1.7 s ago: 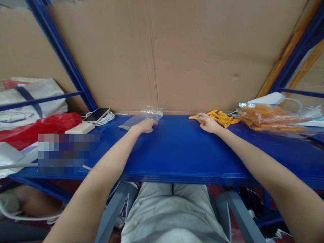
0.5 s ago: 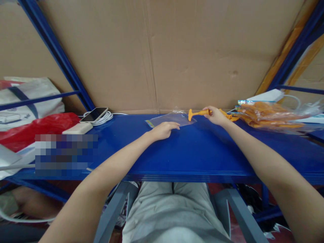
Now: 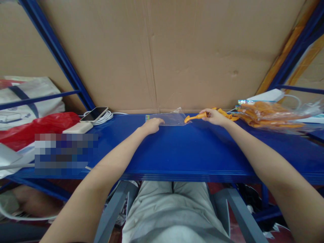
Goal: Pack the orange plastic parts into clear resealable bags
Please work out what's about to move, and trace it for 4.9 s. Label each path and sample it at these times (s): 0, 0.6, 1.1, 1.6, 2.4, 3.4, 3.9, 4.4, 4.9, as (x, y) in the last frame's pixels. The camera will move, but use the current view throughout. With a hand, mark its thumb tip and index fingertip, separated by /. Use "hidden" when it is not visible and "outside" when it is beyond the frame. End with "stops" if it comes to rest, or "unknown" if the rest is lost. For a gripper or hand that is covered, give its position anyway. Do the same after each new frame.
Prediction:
clear plastic bag with printed header: (167, 119) (163, 119) (149, 120) (150, 121) (151, 120) (157, 119) (158, 119) (162, 119) (163, 116)
orange plastic part with T-shaped end: (196, 117) (189, 121) (184, 119) (182, 120) (182, 119) (185, 123) (185, 122) (181, 122) (173, 118)
left hand: (155, 126)/(165, 124) (155, 122)/(158, 123) (164, 122)/(165, 119) (173, 126)/(163, 127) (165, 124)/(164, 125) (171, 126)/(170, 129) (168, 126)/(169, 128) (172, 125)/(174, 127) (180, 121)/(182, 120)
right hand: (201, 118)/(198, 114) (194, 123)/(191, 117) (190, 121)/(188, 116) (186, 121)/(185, 116) (187, 121)/(185, 116) (187, 124)/(189, 124) (187, 122)/(189, 121) (182, 122)/(184, 122) (179, 120)/(178, 120)

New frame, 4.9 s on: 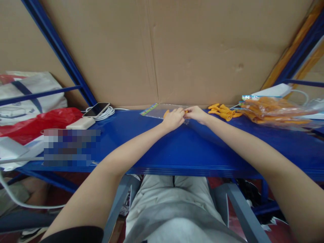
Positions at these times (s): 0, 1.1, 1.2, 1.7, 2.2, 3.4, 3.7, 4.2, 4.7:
clear plastic bag with printed header: (165, 112) (179, 120) (179, 119) (181, 120) (179, 120) (182, 121) (173, 117) (164, 115) (164, 115)
orange plastic part with T-shaped end: (175, 113) (171, 118) (172, 118) (170, 120) (167, 121) (169, 124) (163, 120) (158, 119) (158, 118)
left hand: (181, 117)/(184, 116) (158, 116)/(162, 112) (161, 116)/(164, 113) (160, 118)/(163, 117) (158, 117)/(160, 115) (166, 119)/(169, 119) (159, 117)/(162, 119) (154, 115)/(157, 114) (153, 115)/(157, 115)
right hand: (181, 116)/(180, 115) (177, 118)/(176, 117) (177, 117)/(176, 117) (175, 122)/(173, 120) (177, 125)/(172, 120) (174, 126)/(173, 128) (187, 112)/(187, 115) (214, 114)/(216, 111) unknown

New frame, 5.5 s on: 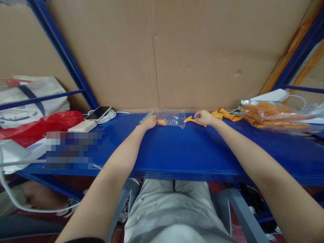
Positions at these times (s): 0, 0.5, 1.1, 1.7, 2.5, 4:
clear plastic bag with printed header: (164, 119) (164, 118) (164, 119) (165, 119) (185, 125) (174, 121)
orange plastic part with T-shaped end: (159, 122) (159, 122) (159, 122) (160, 122) (175, 127) (166, 124)
orange plastic part with T-shaped end: (195, 121) (196, 121) (191, 110) (187, 118) (182, 119) (168, 116)
left hand: (155, 118)/(158, 118) (155, 118)/(158, 118) (155, 118)/(157, 118) (156, 118)/(159, 117) (172, 123)/(174, 118) (160, 120)/(163, 121)
right hand: (195, 119)/(194, 120) (200, 128)/(203, 126) (194, 112)/(196, 112) (190, 118)/(191, 118) (184, 120)/(184, 121) (205, 113)/(203, 112)

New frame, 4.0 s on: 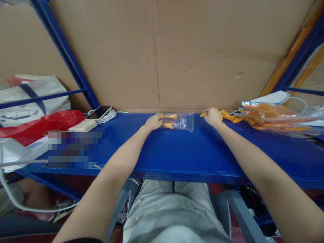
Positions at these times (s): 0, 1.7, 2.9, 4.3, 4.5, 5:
clear plastic bag with printed header: (175, 122) (169, 121) (169, 122) (179, 127) stops
orange plastic part with T-shaped end: (166, 125) (161, 124) (162, 126) (172, 133) stops
orange plastic part with T-shaped end: (168, 116) (164, 115) (163, 118) (174, 123) stops
orange plastic part with T-shaped end: (211, 116) (204, 123) (199, 115) (193, 120) (192, 122) (189, 122)
left hand: (160, 120)/(163, 121) (156, 119)/(155, 120) (160, 118)/(160, 119) (174, 124)/(174, 125) (174, 125)/(175, 126) (175, 122)/(170, 117)
right hand: (206, 114)/(203, 113) (207, 123)/(199, 122) (204, 118)/(204, 119) (198, 122)/(200, 122) (196, 124)/(198, 124) (195, 122)/(194, 123)

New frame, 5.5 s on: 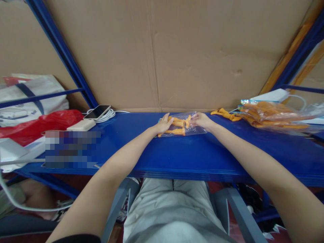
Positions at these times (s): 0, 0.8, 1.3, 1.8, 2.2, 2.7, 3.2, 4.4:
clear plastic bag with printed header: (181, 126) (179, 125) (177, 125) (177, 125) (177, 125) (177, 124) (177, 124) (166, 119)
orange plastic part with T-shaped end: (173, 132) (174, 131) (172, 130) (172, 130) (172, 130) (172, 130) (172, 130) (160, 124)
orange plastic part with T-shaped end: (182, 122) (179, 122) (177, 121) (178, 120) (179, 121) (179, 120) (178, 120) (167, 116)
left hand: (173, 118)/(171, 113) (178, 124)/(175, 126) (176, 123)/(173, 119) (176, 123)/(174, 121) (176, 122)/(173, 123) (175, 122)/(172, 124) (175, 122)/(173, 124) (162, 118)/(161, 118)
right hand: (189, 122)/(191, 118) (186, 130)/(182, 127) (183, 128)/(178, 124) (184, 129)/(177, 124) (184, 129)/(177, 124) (180, 130)/(174, 123) (188, 122)/(184, 120) (222, 117)/(222, 113)

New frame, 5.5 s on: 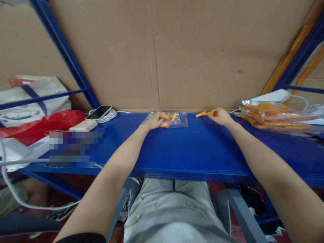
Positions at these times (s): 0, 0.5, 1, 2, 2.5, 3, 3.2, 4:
clear plastic bag with printed header: (166, 120) (167, 120) (171, 122) (179, 123) (180, 123) (181, 122) (181, 122) (177, 121)
orange plastic part with T-shaped end: (161, 125) (162, 125) (168, 127) (171, 128) hidden hidden hidden hidden
orange plastic part with T-shaped end: (168, 117) (168, 117) (175, 119) (177, 120) hidden hidden hidden hidden
orange plastic part with T-shaped end: (208, 113) (203, 112) (190, 124) (187, 124) (182, 124) (180, 124) (180, 124) (176, 122)
orange plastic part with T-shaped end: (221, 117) (221, 117) (221, 117) (221, 117) (221, 117) (221, 117) (221, 117) (214, 112)
left hand: (163, 119)/(162, 121) (163, 119)/(163, 120) (169, 121)/(168, 121) (168, 116)/(166, 116) unknown
right hand: (208, 115)/(211, 115) (200, 111)/(200, 102) (190, 125)/(188, 123) (196, 126)/(193, 125) (189, 125)/(185, 122) (191, 125)/(187, 127) (200, 117)/(196, 118) (217, 116)/(216, 114)

